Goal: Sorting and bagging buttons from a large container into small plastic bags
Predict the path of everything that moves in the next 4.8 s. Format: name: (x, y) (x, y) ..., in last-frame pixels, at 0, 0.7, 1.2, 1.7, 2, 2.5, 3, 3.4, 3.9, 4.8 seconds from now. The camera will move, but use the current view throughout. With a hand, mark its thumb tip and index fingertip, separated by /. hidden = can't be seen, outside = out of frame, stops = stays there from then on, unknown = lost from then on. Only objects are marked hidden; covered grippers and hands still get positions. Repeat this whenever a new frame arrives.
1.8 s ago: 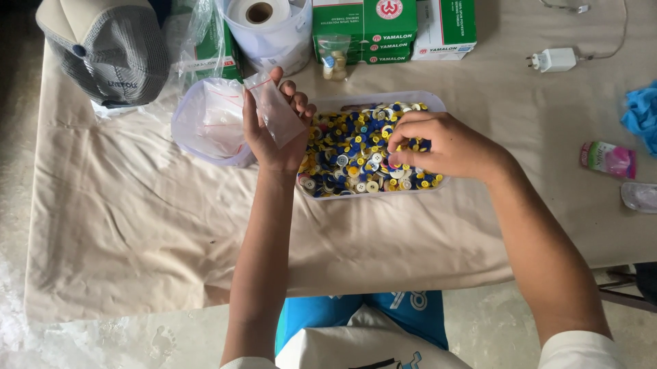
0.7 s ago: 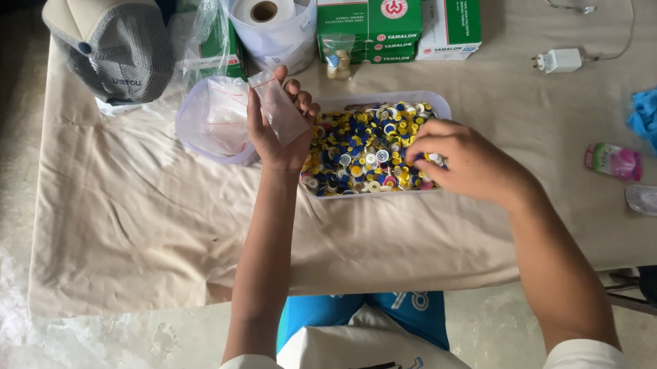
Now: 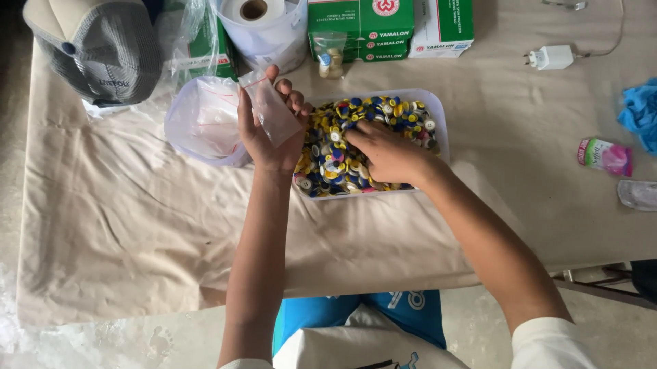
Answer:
small clear zip bag: (271, 108) (271, 109) (272, 108) (280, 105) (306, 100) (333, 111) (336, 111) stops
left hand: (242, 89)/(273, 73) (244, 90)/(273, 72) (245, 91)/(274, 72) (255, 93)/(286, 65) (302, 95)/(316, 75) (342, 104)/(338, 84) (347, 107)/(338, 87) (349, 110)/(336, 79) (355, 114)/(341, 85) (353, 111)/(339, 79)
right hand: (377, 159)/(350, 145) (348, 175)/(342, 178) (373, 129)/(357, 125) (354, 146)/(334, 133) (374, 121)/(359, 100) (358, 146)/(352, 138) (376, 119)/(364, 119) (367, 136)/(364, 133) (362, 140)/(363, 134) (371, 126)/(363, 127)

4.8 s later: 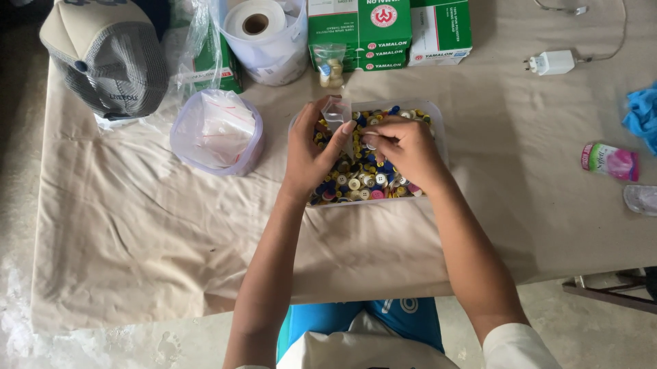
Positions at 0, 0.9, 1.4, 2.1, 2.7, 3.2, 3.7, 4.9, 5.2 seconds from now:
small clear zip bag: (339, 121) (351, 124) (361, 128) (327, 117) (329, 117) (333, 117) (346, 128) (335, 114) (337, 111)
small white button: (371, 141) (393, 111) (362, 89) (362, 89) (362, 80) (362, 73) (350, 104) (346, 129) (345, 134)
left hand: (351, 122)/(337, 91) (365, 137)/(351, 104) (373, 144)/(358, 112) (330, 116)/(331, 91) (333, 119)/(334, 94) (338, 121)/(338, 96) (348, 134)/(357, 121) (344, 122)/(342, 124) (357, 136)/(353, 133)
right hand: (370, 136)/(362, 136) (395, 115)/(384, 101) (393, 98)/(370, 87) (363, 94)/(358, 86) (357, 97)/(361, 107) (366, 79)/(366, 75) (348, 107)/(346, 99) (366, 132)/(363, 126) (368, 132)/(365, 125)

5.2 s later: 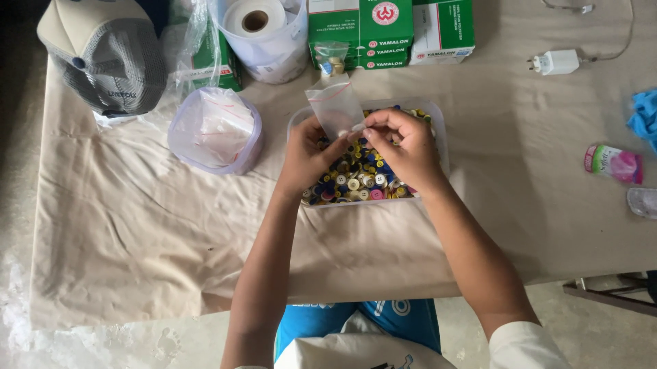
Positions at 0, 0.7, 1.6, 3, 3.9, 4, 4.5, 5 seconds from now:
small clear zip bag: (336, 110) (312, 90) (313, 116) (305, 111) (334, 114) (337, 121) (344, 132) (347, 133)
small white button: (343, 133) (317, 122) hidden hidden hidden hidden hidden hidden
left hand: (356, 135)/(352, 132) (333, 114)/(329, 121) (325, 125)/(338, 112) (289, 114)/(320, 95) (354, 127)/(328, 110) (358, 130)/(330, 115) (365, 143)/(338, 123) (368, 145)/(342, 123)
right hand: (367, 131)/(365, 124) (369, 130)/(370, 129) (360, 140)/(362, 138) (364, 136)/(369, 131) (366, 127)/(372, 125) (365, 127)/(373, 126) (370, 124)/(369, 128) (357, 128)/(359, 136)

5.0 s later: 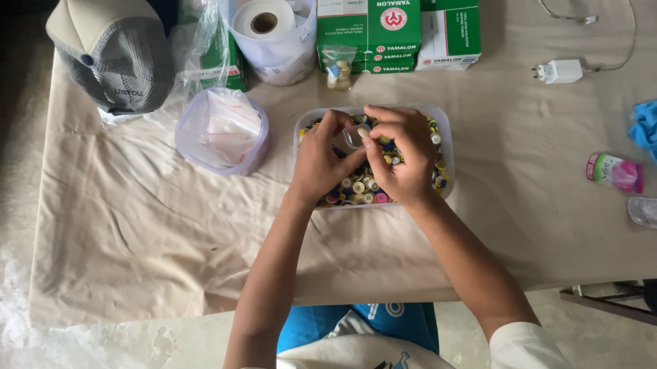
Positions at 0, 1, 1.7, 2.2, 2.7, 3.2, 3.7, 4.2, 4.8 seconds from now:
small clear zip bag: (354, 136) (343, 112) (323, 112) (312, 116) (319, 114) (324, 115) (323, 112) (315, 117) (324, 116)
small white button: hidden hidden hidden (377, 141) (384, 136) (370, 140) (375, 134) (384, 126) (381, 129)
left hand: (375, 149)/(350, 127) (358, 129)/(348, 135) (339, 116)/(327, 118) (334, 113)/(333, 128) (334, 127)/(333, 118) (342, 122)/(339, 106) (333, 116)/(336, 93) (310, 112)/(330, 101) (331, 114)/(340, 109)
right hand: (366, 132)/(368, 140) (377, 136)/(377, 114) (376, 140)/(367, 133) (376, 145)/(370, 136) (384, 143)/(376, 129) (376, 143)/(369, 135) (380, 130)/(373, 134) (387, 124)/(387, 125) (386, 127)/(386, 128)

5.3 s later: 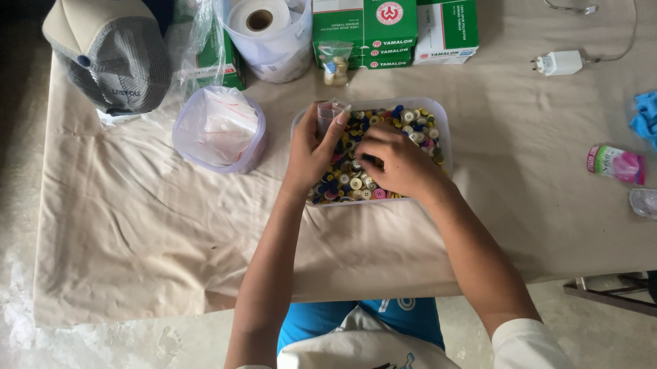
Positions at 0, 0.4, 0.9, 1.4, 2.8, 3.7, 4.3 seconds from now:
small clear zip bag: (331, 118) (333, 115) (349, 131) (355, 144) (354, 120) (317, 97) (317, 98)
small white button: hidden hidden (380, 122) (362, 134) hidden hidden hidden
left hand: (343, 111)/(343, 117) (346, 117)/(340, 102) (370, 141)/(361, 119) (372, 150)/(374, 129) (365, 140)/(355, 128) (329, 106)/(325, 117) (327, 105)/(325, 114)
right hand: (362, 158)/(360, 157) (360, 155)/(359, 155) (384, 112)/(379, 108) (372, 123)/(356, 118) (360, 138)/(360, 138) (369, 149)/(364, 136) (379, 135)/(371, 122)

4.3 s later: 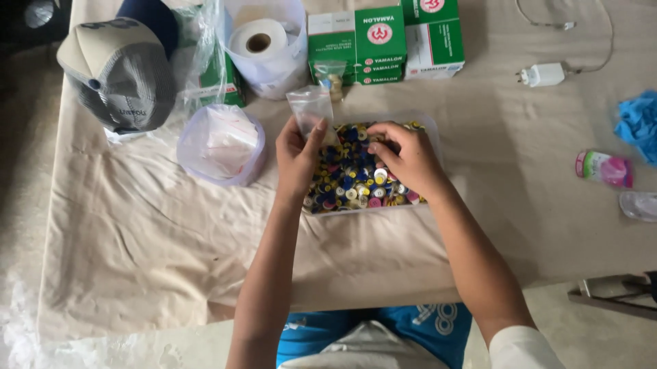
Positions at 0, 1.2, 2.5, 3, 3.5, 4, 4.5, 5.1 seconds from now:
small clear zip bag: (313, 113) (315, 119) (290, 115) (304, 119) (323, 127) (334, 134) (355, 147) (351, 148)
small cream button: hidden hidden hidden (366, 144) (363, 147) (377, 127) (373, 141) hidden
left hand: (323, 120)/(322, 128) (332, 124)/(327, 135) (301, 120)/(307, 106) (305, 120)/(319, 102) (312, 134)/(338, 109) (354, 144)/(337, 124) (371, 164)/(346, 140) (370, 163)/(342, 144)
right hand: (373, 147)/(366, 134) (361, 160)/(366, 139) (353, 154)/(352, 146) (366, 148)/(364, 139) (369, 145)/(364, 141) (383, 127)/(375, 121) (378, 144)/(369, 132) (367, 158)/(364, 124)

